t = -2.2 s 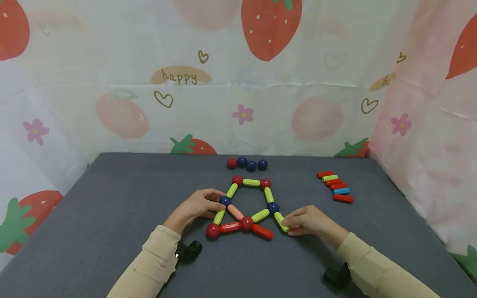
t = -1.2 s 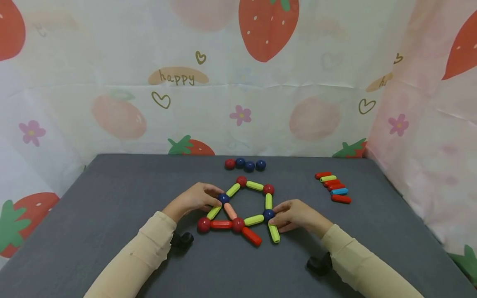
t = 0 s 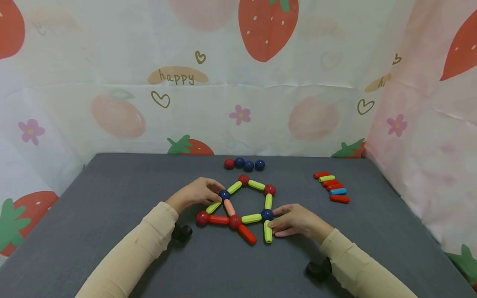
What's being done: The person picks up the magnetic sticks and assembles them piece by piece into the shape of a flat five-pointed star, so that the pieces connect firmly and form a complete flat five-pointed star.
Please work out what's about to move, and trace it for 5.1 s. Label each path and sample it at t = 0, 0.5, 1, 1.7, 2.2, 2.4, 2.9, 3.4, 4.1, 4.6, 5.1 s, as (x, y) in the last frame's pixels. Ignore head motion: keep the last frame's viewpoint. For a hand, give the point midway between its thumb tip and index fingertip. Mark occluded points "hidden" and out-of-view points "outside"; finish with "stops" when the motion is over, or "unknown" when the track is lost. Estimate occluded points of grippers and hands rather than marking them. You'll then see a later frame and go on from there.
red magnetic ball: (229, 164) (229, 164) (229, 164) (229, 163) (228, 170) (229, 172) (240, 199) (254, 235) (262, 251) stops
left hand: (222, 191) (220, 166) (220, 154) (229, 158) (227, 166) (228, 170) (238, 194) (252, 225) (258, 244) (260, 244) (256, 240)

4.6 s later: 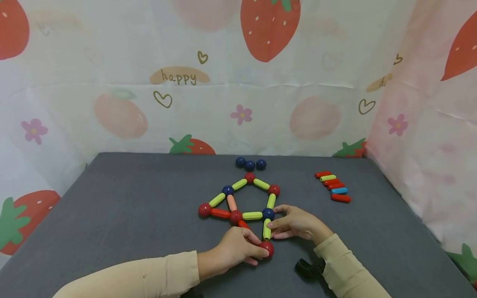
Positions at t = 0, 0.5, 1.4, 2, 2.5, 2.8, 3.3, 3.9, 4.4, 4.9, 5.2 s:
magnetic stick-and-ball star frame: (242, 207) (242, 208) (241, 209) (241, 210) (240, 210) (241, 210) (240, 210) (237, 212) (236, 213) stops
yellow-green magnetic stick: (268, 229) (266, 230) (263, 230) (262, 228) (260, 229) (261, 229) (261, 229) (246, 236) (243, 237) (226, 238) (225, 238)
red magnetic ball: (266, 249) (264, 248) (259, 247) (256, 246) (255, 246) (255, 246) (255, 246) (234, 251) (229, 251) (209, 247) (208, 246)
left hand: (261, 243) (257, 238) (242, 221) (242, 222) (239, 221) (213, 204) (203, 202) (200, 196) (209, 212) (211, 206) (213, 208)
right hand: (264, 212) (264, 213) (263, 213) (262, 213) (264, 212) (273, 201) (269, 185) (270, 194) (267, 196) (266, 206) (265, 207)

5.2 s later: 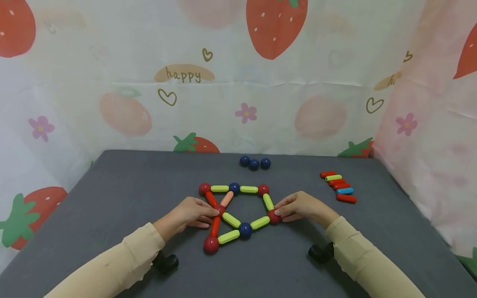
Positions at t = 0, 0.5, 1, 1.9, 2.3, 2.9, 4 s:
magnetic stick-and-ball star frame: (237, 212) (236, 206) (234, 202) stops
yellow-green magnetic stick: (229, 237) (223, 229) (219, 222) stops
red magnetic ball: (211, 245) (205, 232) (202, 223) stops
dark blue magnetic ball: (265, 164) (265, 164) (265, 164) (265, 163) (265, 164) (266, 186) (254, 247)
left hand: (217, 207) (216, 202) (216, 198) stops
right hand: (269, 206) (270, 201) (270, 168) (262, 158) (261, 159) (263, 179) (252, 235)

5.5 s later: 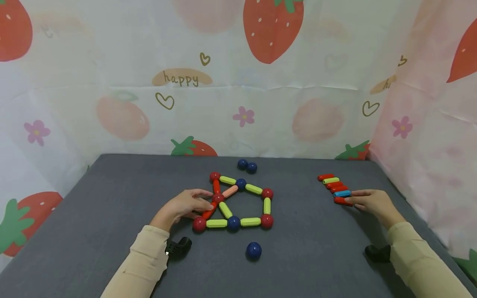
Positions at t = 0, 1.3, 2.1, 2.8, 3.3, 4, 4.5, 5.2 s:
red magnetic stick: (344, 201) (317, 212) (275, 231) (268, 228) stops
light blue magnetic stick: (342, 194) (342, 194) (342, 194) (342, 194) (342, 194) (342, 196) (339, 197) (320, 202)
right hand: (338, 192) (309, 207) (270, 223) (264, 222) (302, 200) (339, 188) (334, 192) (315, 202)

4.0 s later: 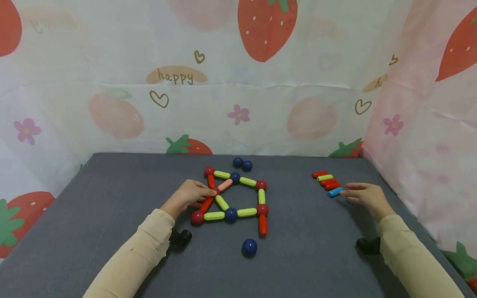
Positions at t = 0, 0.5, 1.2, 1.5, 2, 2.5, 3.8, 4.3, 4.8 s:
light blue magnetic stick: (335, 192) (333, 193) (314, 199) (300, 203) (270, 208) (252, 220) (241, 226) stops
right hand: (333, 185) (328, 189) (309, 199) (296, 204) (268, 208) (251, 218) (246, 223) (247, 241) (245, 238)

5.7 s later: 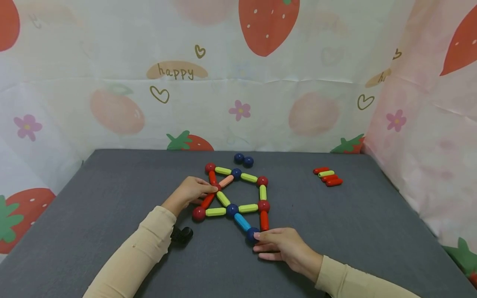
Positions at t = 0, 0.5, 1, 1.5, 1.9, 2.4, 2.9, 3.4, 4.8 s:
magnetic stick-and-ball star frame: (231, 198) (231, 198) (231, 199) (231, 199) (231, 199) (231, 199) (231, 199) (230, 202) (238, 217)
dark blue magnetic ball: (253, 236) (253, 237) (253, 237) (252, 237) (255, 234) (254, 234) (255, 235) (250, 240) (226, 262)
red magnetic stick: (265, 221) (264, 221) (260, 219) (259, 219) (259, 219) (260, 218) (260, 218) (256, 223) (242, 250)
light blue magnetic stick: (242, 222) (242, 222) (242, 222) (242, 222) (242, 222) (242, 222) (242, 222) (239, 225) (226, 241)
right hand: (250, 229) (259, 224) (256, 224) (251, 230) (252, 227) (255, 221) (256, 219) (262, 201) (263, 201)

